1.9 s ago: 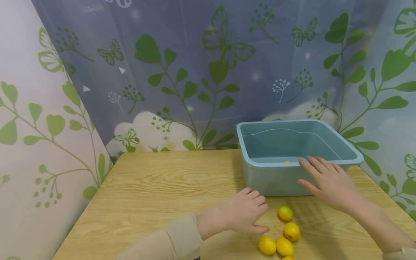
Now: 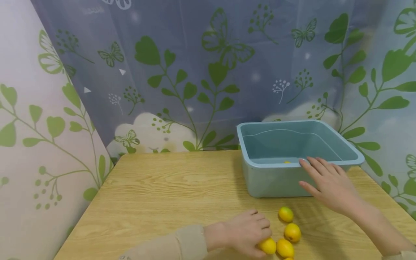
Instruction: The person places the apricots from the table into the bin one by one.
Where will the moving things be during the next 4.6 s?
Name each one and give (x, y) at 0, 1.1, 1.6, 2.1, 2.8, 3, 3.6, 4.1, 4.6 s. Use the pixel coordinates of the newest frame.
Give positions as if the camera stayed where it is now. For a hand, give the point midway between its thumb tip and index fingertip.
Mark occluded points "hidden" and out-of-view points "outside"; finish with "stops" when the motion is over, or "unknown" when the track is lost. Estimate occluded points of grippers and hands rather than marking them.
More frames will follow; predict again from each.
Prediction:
yellow apricot: (268, 246) (262, 202) (261, 182) (261, 164) (262, 149) (262, 148) (264, 142) hidden hidden
left hand: (262, 240) (258, 199) (257, 181) (256, 164) (257, 151) (256, 150) (260, 145) (263, 146) (268, 164)

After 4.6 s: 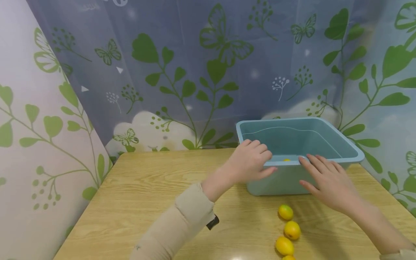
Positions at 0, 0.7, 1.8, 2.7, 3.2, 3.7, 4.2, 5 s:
yellow apricot with green patch: (285, 212) (285, 212) (287, 215) (283, 211) (281, 208) (280, 202) (273, 186) (258, 157)
left hand: (267, 162) (279, 196) (282, 211) (276, 206) (274, 203) (273, 197) (268, 183) (255, 156)

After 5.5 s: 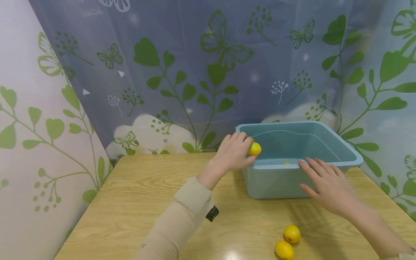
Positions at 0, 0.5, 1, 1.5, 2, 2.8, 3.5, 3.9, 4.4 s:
yellow apricot with green patch: (254, 149) (258, 147) (295, 162) (295, 162) (295, 162) hidden hidden hidden hidden
left hand: (251, 149) (253, 147) (259, 143) (254, 151) (259, 175) (274, 225) (279, 243) stops

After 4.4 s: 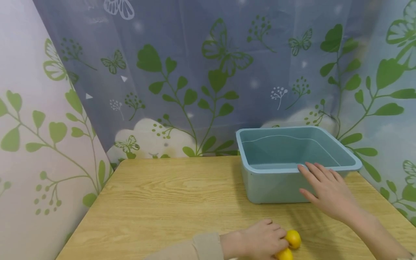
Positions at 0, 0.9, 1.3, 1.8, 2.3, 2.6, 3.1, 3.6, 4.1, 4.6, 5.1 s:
yellow apricot: (283, 254) (272, 236) (267, 221) (262, 201) (261, 179) (261, 168) (259, 154) (260, 147) hidden hidden hidden
left hand: (278, 249) (266, 230) (262, 216) (257, 197) (256, 177) (255, 164) (254, 152) (256, 147) (258, 143) (258, 156) (275, 194)

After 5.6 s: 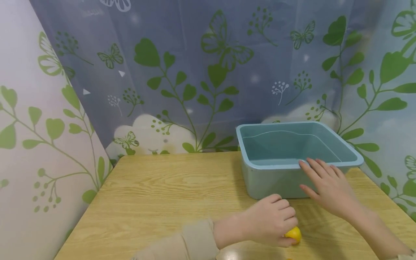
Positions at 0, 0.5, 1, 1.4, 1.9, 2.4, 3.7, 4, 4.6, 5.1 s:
yellow apricot: hidden hidden hidden hidden hidden hidden (280, 225) (278, 214) (274, 194) (269, 179)
left hand: (288, 227) (292, 248) (290, 256) (288, 259) (288, 259) (288, 252) (275, 219) (273, 209) (270, 190) (264, 177)

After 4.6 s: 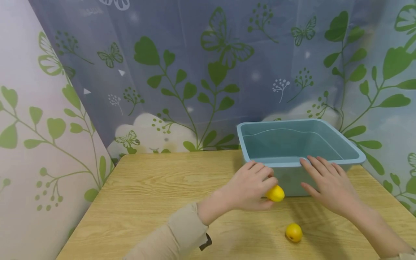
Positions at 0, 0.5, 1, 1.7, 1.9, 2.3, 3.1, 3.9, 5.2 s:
yellow apricot: (275, 193) (269, 177) (265, 165) (258, 152) (258, 150) (262, 143) hidden hidden hidden
left hand: (270, 189) (264, 175) (261, 163) (254, 151) (253, 150) (257, 143) (266, 162) (286, 210) (289, 228)

